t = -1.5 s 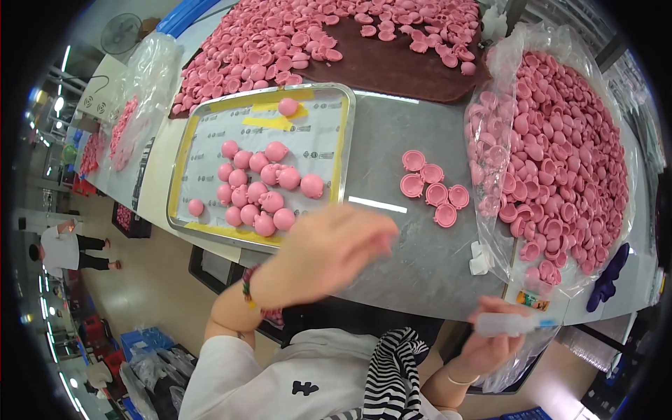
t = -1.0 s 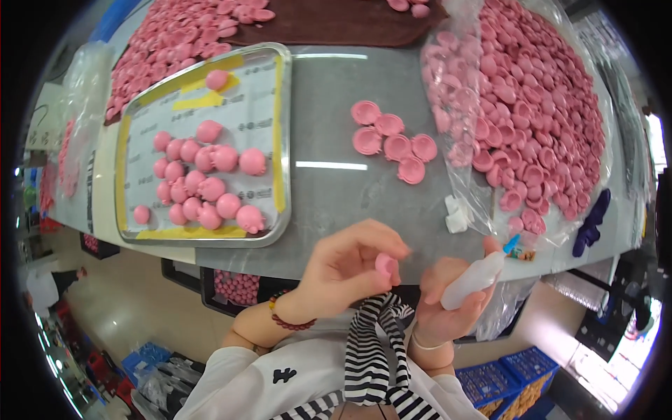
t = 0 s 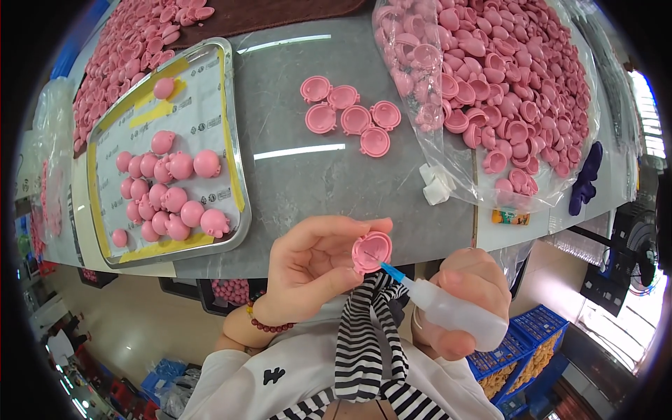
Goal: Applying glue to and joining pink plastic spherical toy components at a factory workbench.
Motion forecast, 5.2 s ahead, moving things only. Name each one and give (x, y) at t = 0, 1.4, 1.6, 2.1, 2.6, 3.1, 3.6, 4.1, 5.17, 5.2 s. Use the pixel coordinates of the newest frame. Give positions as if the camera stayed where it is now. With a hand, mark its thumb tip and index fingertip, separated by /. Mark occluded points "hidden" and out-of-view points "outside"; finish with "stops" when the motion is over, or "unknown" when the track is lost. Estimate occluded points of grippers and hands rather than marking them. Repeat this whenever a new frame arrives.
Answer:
glue bottle with blue nozzle: (454, 313) (567, 204) (568, 205) (568, 205) (568, 205) (568, 205) (568, 205) (568, 205) (565, 237) (559, 235)
pink plastic half shell: (372, 252) (359, 255) (363, 251) (355, 246) (349, 237) (373, 263) (367, 263) (343, 275) (175, 148) (175, 148)
pink plastic half shell: hidden hidden hidden (426, 242) (381, 231) (386, 259) (372, 263) (347, 275) (175, 148) (175, 148)
left hand: (355, 278)/(362, 225) (342, 285)/(351, 227) (359, 280)/(354, 234) (345, 270)/(351, 217) (329, 258)/(345, 205) (364, 274)/(372, 236) (374, 289)/(375, 234) (353, 306)/(366, 251) (308, 178)/(310, 147) (330, 177)/(333, 144)
right hand: (437, 363)/(442, 274) (568, 208)/(589, 221) (543, 198)/(558, 192) (421, 252)/(428, 224) (387, 245)/(387, 215) (382, 274)/(392, 238) (377, 274)/(386, 266) (389, 283)/(394, 280) (568, 235)/(571, 225) (563, 239)/(568, 226)

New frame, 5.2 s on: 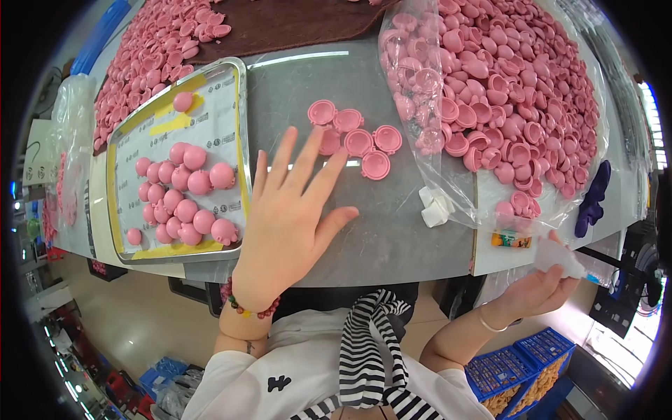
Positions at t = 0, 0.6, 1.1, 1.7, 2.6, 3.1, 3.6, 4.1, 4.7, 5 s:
glue bottle with blue nozzle: (562, 260) (415, 272) (457, 303) (422, 341) (447, 332) (575, 232) (567, 236) stops
pink plastic half shell: (328, 141) (364, 282) (357, 278) (360, 271) (349, 263) (331, 284) (359, 274) (337, 255) (353, 269) (354, 270)
pink plastic half shell: hidden hidden hidden hidden hidden hidden (477, 164) (382, 247) (362, 271) (360, 268)
left hand: (335, 197)/(339, 165) (348, 277)/(355, 269) (338, 310)/(355, 250) (345, 295)/(351, 246) (346, 282)/(349, 254) (303, 290)/(348, 246) (355, 300)/(351, 254) (331, 286)/(329, 232) (355, 287)/(357, 248) (358, 289)/(357, 256)
right hand: (566, 265)/(573, 251) (413, 288)/(403, 253) (451, 341)/(463, 272) (391, 382)/(417, 312) (441, 388)/(450, 300) (565, 230)/(580, 232) (476, 178)/(477, 154) (398, 269)/(399, 240) (377, 283)/(381, 256) (374, 280)/(381, 256)

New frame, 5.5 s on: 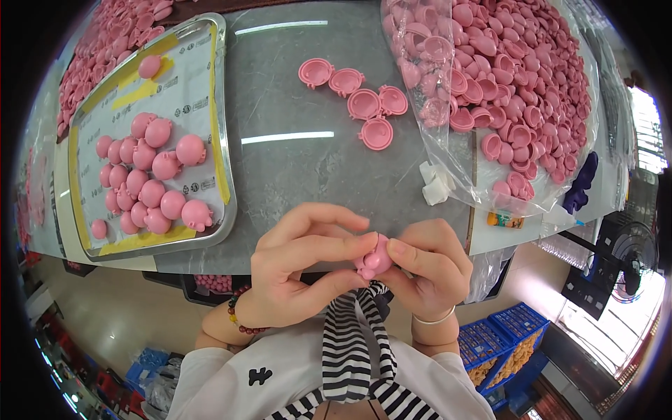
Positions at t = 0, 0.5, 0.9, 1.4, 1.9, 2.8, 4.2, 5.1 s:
glue bottle with blue nozzle: (561, 218) (561, 218) (561, 218) (560, 216) (556, 254) (503, 270) (469, 317) (520, 286)
pink plastic half shell: (371, 257) (364, 266) (306, 263) (319, 273) (191, 113) (187, 82) stops
pink plastic half shell: (376, 256) (367, 266) (306, 263) (319, 273) (191, 113) (187, 82) stops
pink plastic half shell: (377, 133) (377, 133) (377, 133) (377, 133) (377, 133) (312, 267) (369, 255) (364, 272)
left hand: (362, 279)/(369, 239) (370, 286)/(372, 247) (247, 303)/(320, 234) (312, 320)/(330, 268) (306, 163)/(322, 113) (341, 323)/(343, 271) (356, 278)/(364, 229) (357, 291)/(366, 255)
right hand: (371, 268)/(392, 243) (366, 278)/(379, 269) (467, 268)/(468, 264) (552, 208)/(564, 214) (563, 257)/(564, 249) (504, 286)/(494, 234) (424, 367)/(445, 285) (510, 339)/(541, 279)

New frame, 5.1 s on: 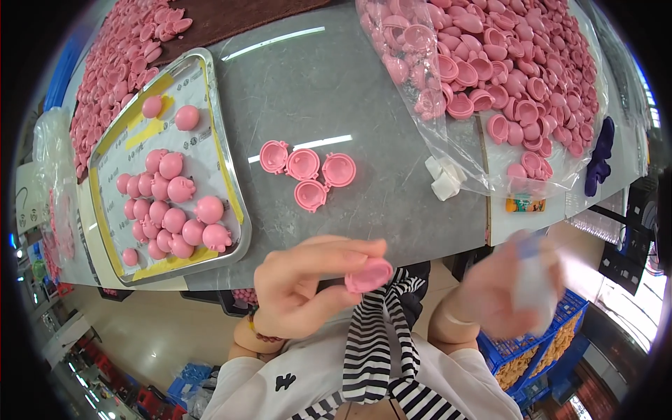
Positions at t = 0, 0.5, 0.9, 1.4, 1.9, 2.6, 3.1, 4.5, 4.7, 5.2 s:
glue bottle with blue nozzle: (531, 278) (583, 186) (581, 191) (581, 191) (581, 191) (581, 191) (581, 191) (413, 271) (421, 283) (461, 322)
pink plastic half shell: (369, 276) (356, 294) (367, 270) (346, 269) (363, 268) (366, 276) (333, 291) (178, 211) stops
pink plastic half shell: hidden hidden hidden (399, 215) (379, 267) (371, 276) (332, 292) (178, 211) stops
pink plastic half shell: (310, 194) (310, 194) (310, 194) (310, 194) (310, 194) (310, 194) (310, 194) (371, 262) (370, 258) (369, 267)
left hand: (364, 296)/(364, 260) (335, 315)/(348, 261) (364, 308)/(362, 250) (344, 305)/(339, 248) (366, 287)/(360, 246) (381, 297)/(375, 252) (303, 302)/(361, 264) (355, 278)/(360, 255) (368, 275)/(370, 238) (358, 295)/(355, 246)
right hand: (528, 335)/(558, 266) (578, 183)/(590, 183) (504, 143)/(518, 116) (393, 234)/(412, 196) (388, 276)/(390, 246) (378, 281)/(388, 273) (481, 255)/(481, 258) (439, 285)/(404, 234) (440, 303)/(411, 241) (455, 367)/(468, 282)

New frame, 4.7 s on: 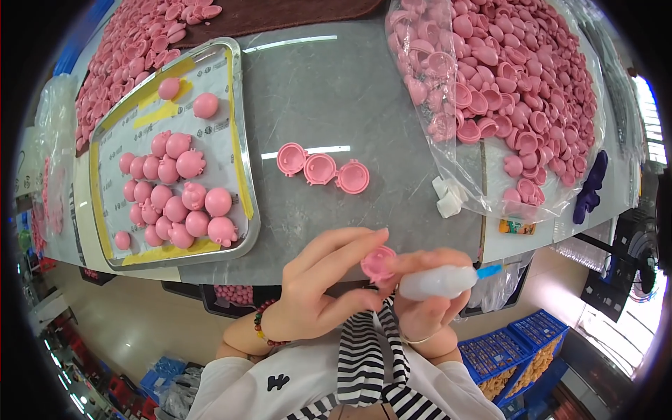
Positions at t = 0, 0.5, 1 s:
glue bottle with blue nozzle: (441, 282) (483, 310) (452, 339)
left hand: (374, 279)/(383, 244) (366, 297)/(371, 250) (362, 301)/(368, 251)
right hand: (444, 307)/(419, 250) (458, 365)/(472, 289) (442, 403)/(443, 307)

